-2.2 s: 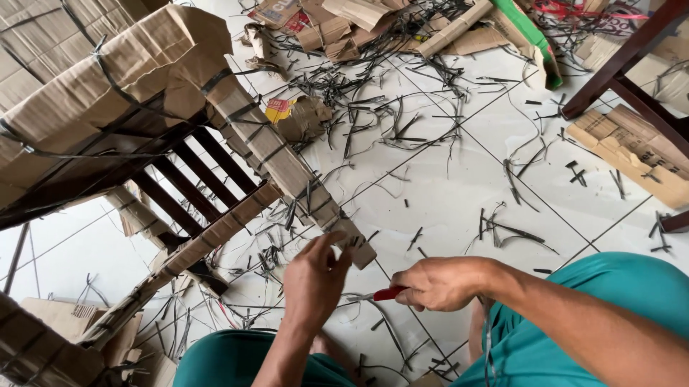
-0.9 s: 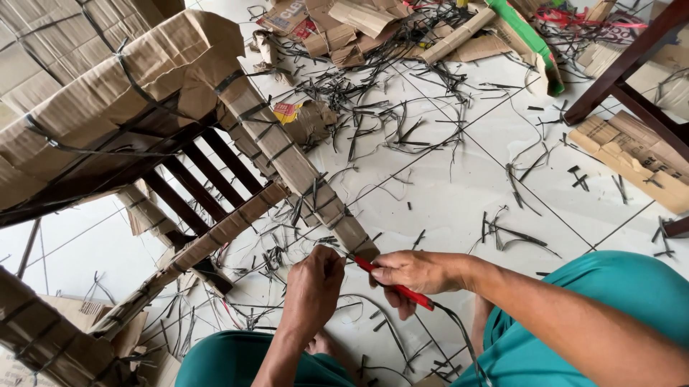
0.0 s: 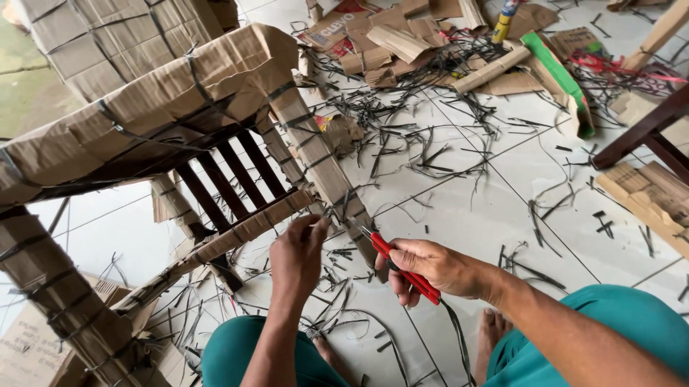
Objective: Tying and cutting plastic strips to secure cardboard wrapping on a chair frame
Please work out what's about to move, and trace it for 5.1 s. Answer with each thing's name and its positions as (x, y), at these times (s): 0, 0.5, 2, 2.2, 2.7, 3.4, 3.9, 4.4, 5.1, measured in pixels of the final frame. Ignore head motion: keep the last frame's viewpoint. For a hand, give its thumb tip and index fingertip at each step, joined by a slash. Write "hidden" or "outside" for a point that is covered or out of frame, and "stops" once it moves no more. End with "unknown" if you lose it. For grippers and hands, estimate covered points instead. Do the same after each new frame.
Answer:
red utility knife: (396, 260) (378, 251) (441, 229) (429, 237) (390, 252) (383, 261) (392, 279) (368, 255) (389, 240)
long black plastic strip: (461, 339) (440, 325) (503, 317) (496, 318) (465, 330) (456, 332) (477, 339) (442, 335) (475, 321)
left hand: (325, 221)/(321, 220) (319, 227)/(325, 232) (352, 208)/(354, 202) (335, 211)/(335, 211) (322, 224)/(324, 229) (324, 226)/(325, 234) (311, 221)/(309, 226) (318, 225)/(318, 229) (287, 171)/(280, 162)
right hand: (389, 251)/(382, 275) (371, 245)/(362, 261) (433, 219)/(423, 242) (420, 225)/(409, 246) (379, 241)/(375, 266) (369, 247)/(363, 268) (378, 273)/(392, 290) (357, 243)/(367, 265) (387, 244)/(388, 265)

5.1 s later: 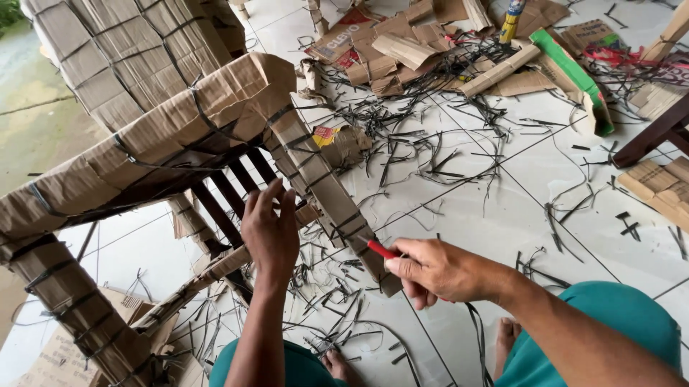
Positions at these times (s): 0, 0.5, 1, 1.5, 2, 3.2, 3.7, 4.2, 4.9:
red utility knife: (390, 256) (415, 192) (364, 168) (366, 163) (431, 134) (333, 131) (329, 130) (434, 121) (351, 286)
long black plastic strip: (479, 339) (478, 320) (451, 316) (459, 322) (460, 297) (410, 293) (404, 299) (436, 279) (473, 326)
left hand: (289, 191)/(282, 183) (305, 144)/(307, 143) (315, 146)/(309, 149) (314, 156)/(315, 164) (301, 127)/(294, 115) (302, 107)/(302, 105) (309, 113)/(305, 111) (267, 132)/(282, 167) (349, 257)/(382, 274)
right hand: (387, 261)/(390, 281) (389, 216)/(388, 200) (350, 191)/(350, 171) (352, 194)/(353, 171) (397, 159)/(403, 153) (316, 150)/(321, 138) (311, 150)/(320, 142) (397, 141)/(395, 157) (432, 269)/(439, 277)

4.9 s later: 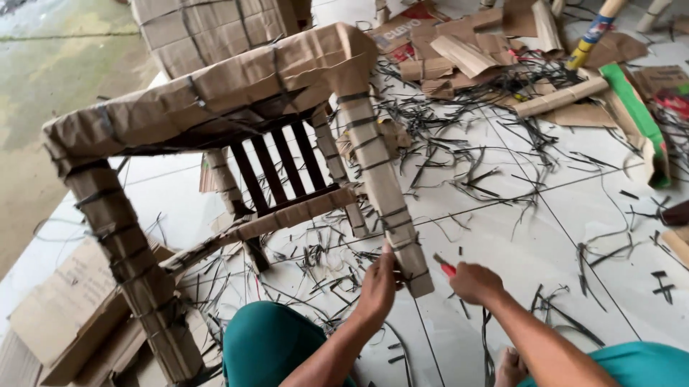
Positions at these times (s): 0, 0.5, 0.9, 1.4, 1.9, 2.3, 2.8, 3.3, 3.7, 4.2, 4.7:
red utility knife: (450, 271) (375, 334) (381, 342) outside outside hidden hidden hidden (517, 278) (483, 208) (502, 207)
long black plastic strip: (486, 344) (464, 375) (462, 379) hidden hidden hidden hidden (435, 367) (471, 345) (451, 341) (447, 327)
left hand: (386, 247)/(411, 271) (389, 256)/(401, 285) (389, 258)/(407, 284) (390, 261)/(411, 284) (390, 265)/(416, 277) (393, 263)/(418, 277) (395, 264)/(418, 276) (384, 270)/(406, 281) (454, 291)/(481, 306) (456, 246)/(474, 244) (442, 237)/(451, 271)
right hand: (456, 278)/(460, 288) (430, 337)/(437, 337) (431, 341)/(438, 343) (438, 345)/(436, 350) (438, 357)/(439, 364) outside (506, 362)/(512, 347) (433, 347)/(430, 349) (496, 309)/(479, 287) (473, 306)/(427, 290) (464, 244)/(476, 258)

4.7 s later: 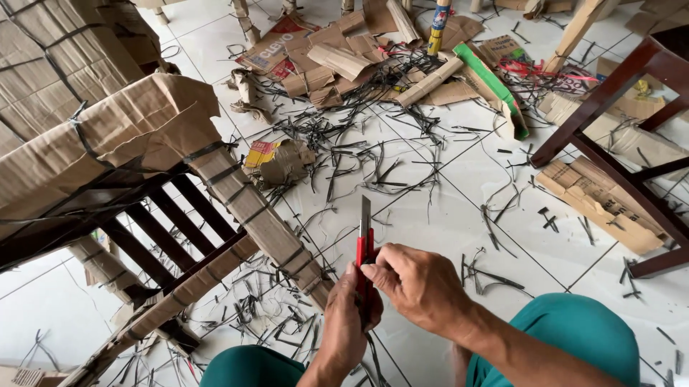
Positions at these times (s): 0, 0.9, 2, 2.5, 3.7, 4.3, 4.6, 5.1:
red utility knife: (365, 247) (359, 245) (354, 246) (355, 243) (357, 252) (366, 257) (380, 273) (380, 331)
long black plastic strip: (375, 360) (379, 357) (378, 361) (381, 364) (382, 384) (377, 374) (403, 347) hidden
left hand: (348, 264)/(367, 295) (355, 265)/(372, 279) (347, 267)/(372, 255) (347, 263)/(369, 280) (350, 278)/(364, 252) (373, 284)/(364, 260) (385, 306)/(375, 280) (309, 342)/(310, 315)
right hand: (365, 270)/(383, 277) (358, 267)/(374, 263) (356, 261)/(374, 274) (357, 263)/(369, 264) (365, 258)/(376, 268) (362, 254)/(364, 273) (376, 252)/(375, 280) (389, 341)/(385, 344)

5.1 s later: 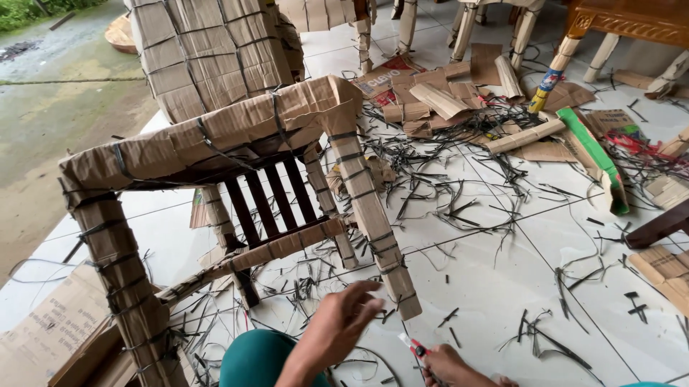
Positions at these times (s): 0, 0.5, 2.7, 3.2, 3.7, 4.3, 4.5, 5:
red utility knife: (419, 350) outside stops
cardboard-wrapped wooden chair: (231, 159) (228, 156) (276, 267) (271, 258) (254, 214) (243, 231) (239, 236) (225, 226)
left hand: (379, 305)/(380, 289) (158, 306)/(80, 317) unknown
right hand: (427, 360)/(422, 362) (420, 339)/(419, 345) (426, 359)/(452, 321) (409, 347)/(412, 348) (363, 305)/(375, 293) (359, 310)/(363, 305) (353, 317)/(361, 300) (382, 213)/(367, 224)

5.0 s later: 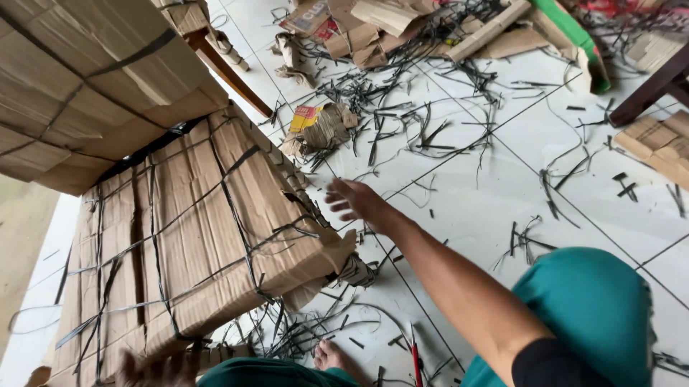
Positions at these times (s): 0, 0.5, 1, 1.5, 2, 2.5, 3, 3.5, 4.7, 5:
cardboard-wrapped wooden chair: (188, 231) (190, 226) (167, 208) (131, 220) (116, 241) (111, 246) (110, 259) stops
left hand: (323, 338)/(323, 340) (169, 312)/(180, 310) (117, 294)/(123, 293) (80, 296)/(92, 291) (125, 302)/(153, 302) (131, 305)/(166, 308) (164, 382)/(179, 361) (277, 313)/(278, 318) (272, 323)/(269, 331) (280, 312)/(285, 294)
right hand: (333, 180)/(325, 193) (272, 160)/(267, 176) (263, 214)/(243, 229) (239, 301)/(226, 286) (288, 303)/(270, 299) (256, 309)/(246, 296) (297, 280)/(293, 282) (321, 315)/(325, 317) (309, 265)/(313, 268) (331, 271)/(332, 276)

